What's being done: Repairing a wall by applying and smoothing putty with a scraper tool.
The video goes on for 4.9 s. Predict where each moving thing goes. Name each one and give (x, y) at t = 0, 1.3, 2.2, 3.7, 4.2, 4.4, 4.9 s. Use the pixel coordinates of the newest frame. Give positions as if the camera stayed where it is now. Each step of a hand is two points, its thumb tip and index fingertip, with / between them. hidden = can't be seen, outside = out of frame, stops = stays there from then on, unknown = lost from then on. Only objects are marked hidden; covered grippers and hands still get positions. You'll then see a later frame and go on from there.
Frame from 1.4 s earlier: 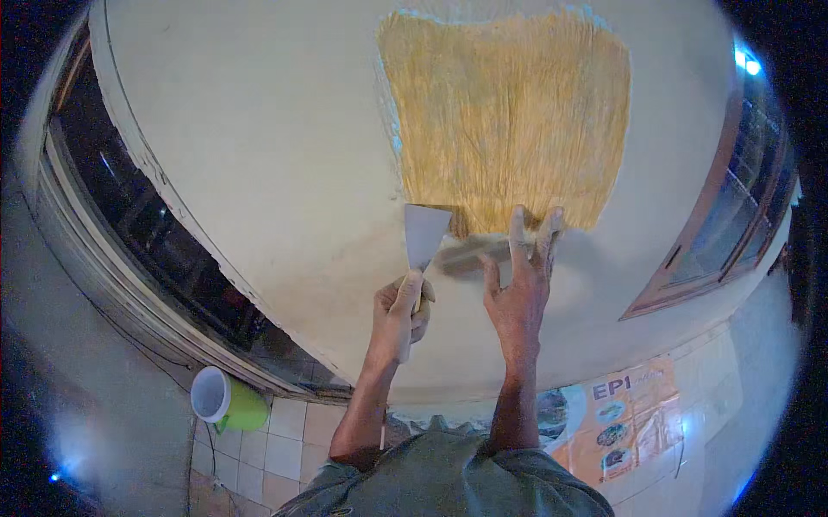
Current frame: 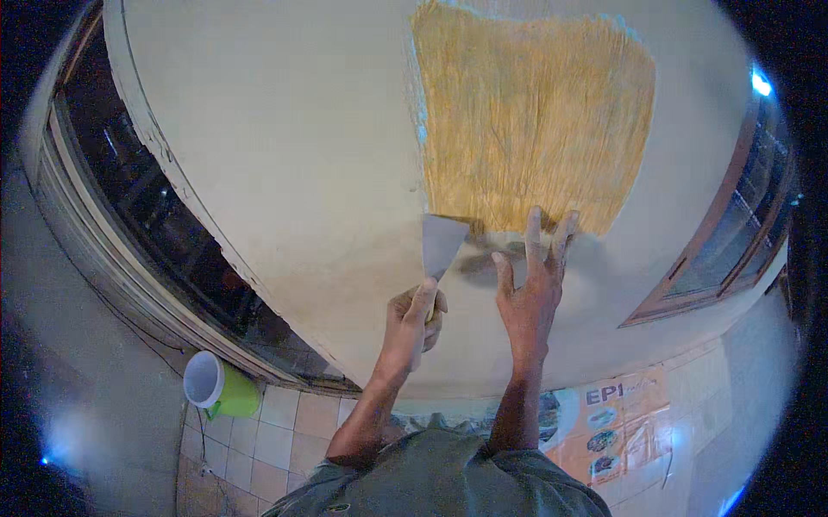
metal putty scraper with yellow handle: hidden (440, 256) (437, 248) (438, 207) (437, 221) (431, 183) (434, 261)
right hand: (502, 259)/(537, 211) (508, 264)/(537, 211) (506, 178)/(525, 138) (512, 178)/(531, 143) (513, 179)/(531, 143) (517, 180)/(533, 144) (520, 182)/(530, 145)

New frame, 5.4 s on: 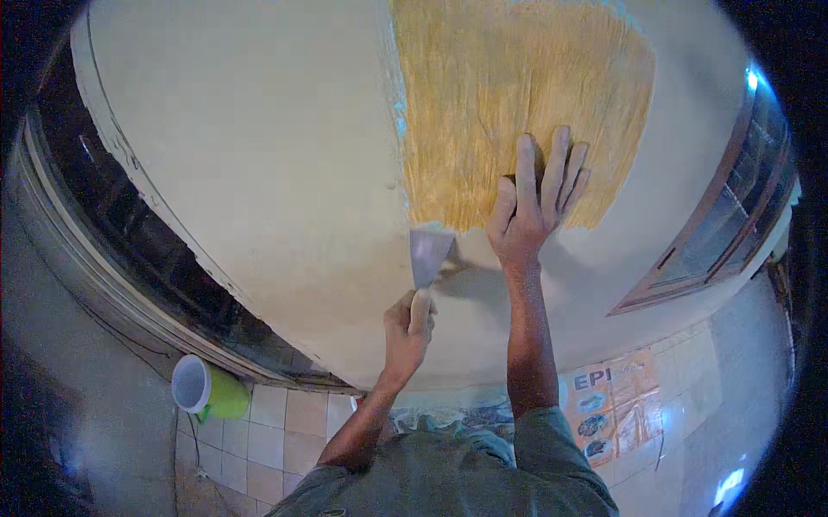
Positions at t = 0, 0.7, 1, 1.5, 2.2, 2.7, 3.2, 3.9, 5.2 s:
metal putty scraper with yellow handle: (424, 275) (424, 278) (419, 298) (422, 298) (414, 216) (415, 222) (421, 234) (416, 217) (423, 202)
left hand: (423, 292)/(430, 319) (422, 294)/(430, 319) (419, 308)/(424, 331) (423, 307)/(428, 332) (411, 239)/(418, 272) (413, 243)/(419, 279) (417, 256)/(424, 285) (416, 240)/(423, 275) (420, 227)/(428, 265)

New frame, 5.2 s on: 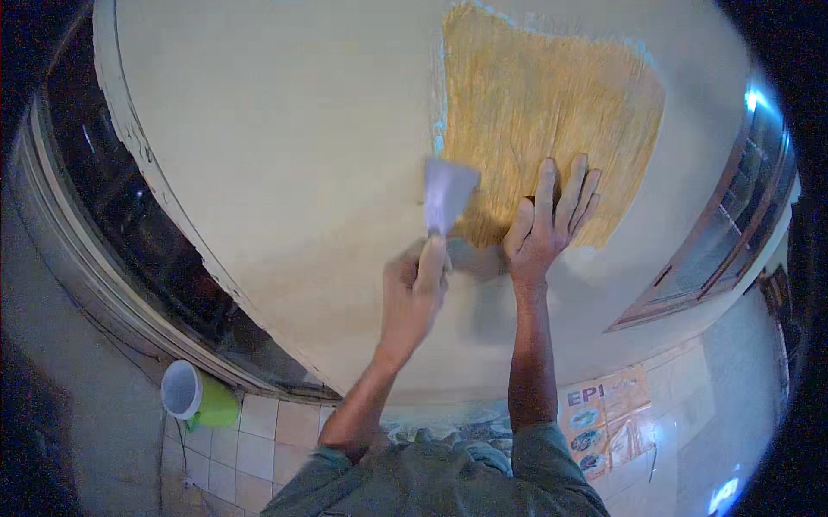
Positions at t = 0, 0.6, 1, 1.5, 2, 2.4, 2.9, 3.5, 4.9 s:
metal putty scraper with yellow handle: (440, 220) (433, 213) (435, 241) (458, 264) (483, 217) (486, 199) (476, 221) (481, 196) (478, 213)
left hand: (437, 244)/(441, 282) (434, 239)/(447, 270) (427, 270)/(450, 279) (383, 184)/(375, 140) (423, 79)/(425, 13) (424, 53)/outside (417, 41)/outside (421, 46)/outside (419, 49)/outside
right hand: (530, 201)/(545, 163) (517, 228)/(537, 186) (438, 297)/(445, 250) (444, 306)/(465, 258) (471, 257)/(479, 205) (469, 244)/(470, 184) (461, 256)/(465, 201) (460, 237)/(468, 173) (465, 258)/(466, 198)

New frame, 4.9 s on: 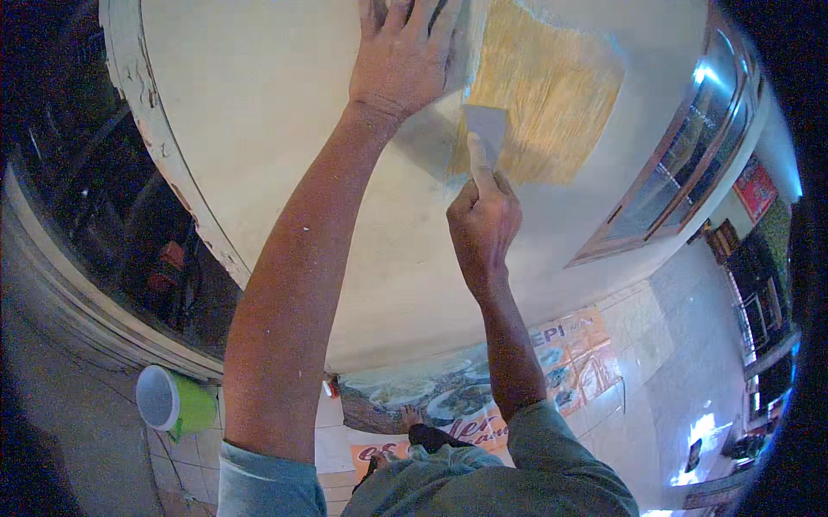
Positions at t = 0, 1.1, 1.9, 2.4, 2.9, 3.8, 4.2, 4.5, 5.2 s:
metal putty scraper with yellow handle: (484, 155) (494, 138) (489, 163) (499, 140) (498, 127) (513, 103) (518, 83) (504, 126) (502, 99)
right hand: (472, 193)/(475, 142) (471, 175)/(484, 119) (475, 189)/(484, 145) (480, 177)/(490, 133) (492, 171)/(490, 121) (505, 146)/(499, 93) (504, 126)/(506, 77) (495, 154)/(496, 113) (484, 134)/(496, 77)

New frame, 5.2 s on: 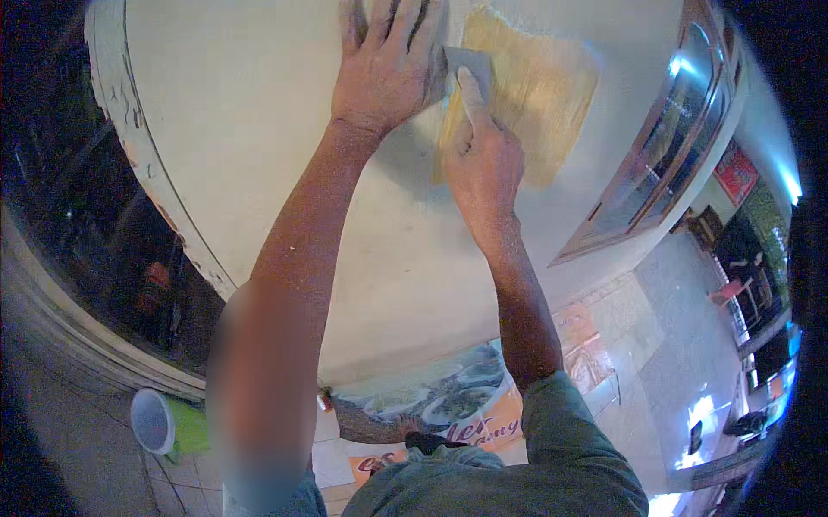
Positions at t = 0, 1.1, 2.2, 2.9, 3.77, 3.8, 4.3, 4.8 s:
metal putty scraper with yellow handle: (474, 103) (452, 160) (446, 168) (448, 140) (453, 167) (453, 164) (460, 154) (455, 168)
right hand: (457, 139)/(467, 82) (452, 157)/(441, 173) (442, 168)/(430, 186) (441, 150)/(428, 168) (453, 131)/(442, 154) (455, 127)/(444, 151) (459, 120)/(458, 144) (456, 127)/(457, 153)

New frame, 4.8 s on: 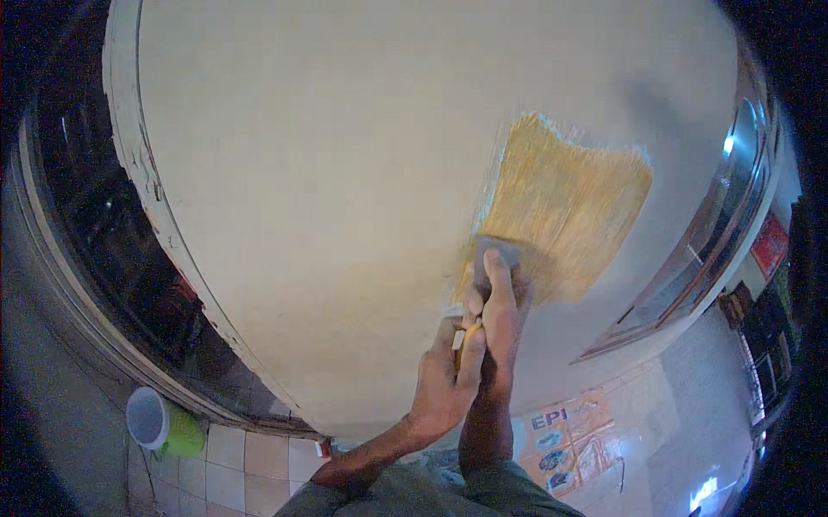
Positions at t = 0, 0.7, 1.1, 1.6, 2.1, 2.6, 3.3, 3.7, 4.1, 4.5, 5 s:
metal putty scraper with yellow handle: (484, 290) (497, 262) (497, 259) (487, 283) (487, 283) (502, 252) (492, 275) (485, 289) (485, 295) (485, 290) (485, 284)
left hand: (477, 331)/(472, 327) (493, 317)/(479, 309) (487, 315)/(479, 312) (482, 326)/(471, 319) (482, 327)/(471, 324) (496, 310)/(486, 304) (487, 323)/(479, 316) (480, 329)/(473, 321) (478, 333)/(471, 324) (482, 332)/(475, 323) (476, 327)/(471, 323)
right hand: (492, 246)/(489, 274) (504, 227)/(489, 251) (503, 225)/(494, 252) (497, 238)/(487, 262) (495, 236)/(488, 261) (505, 214)/(499, 245) (494, 236)/(489, 256) (491, 245)/(487, 265) (492, 251)/(488, 268) (489, 249)/(492, 274) (487, 242)/(486, 262)

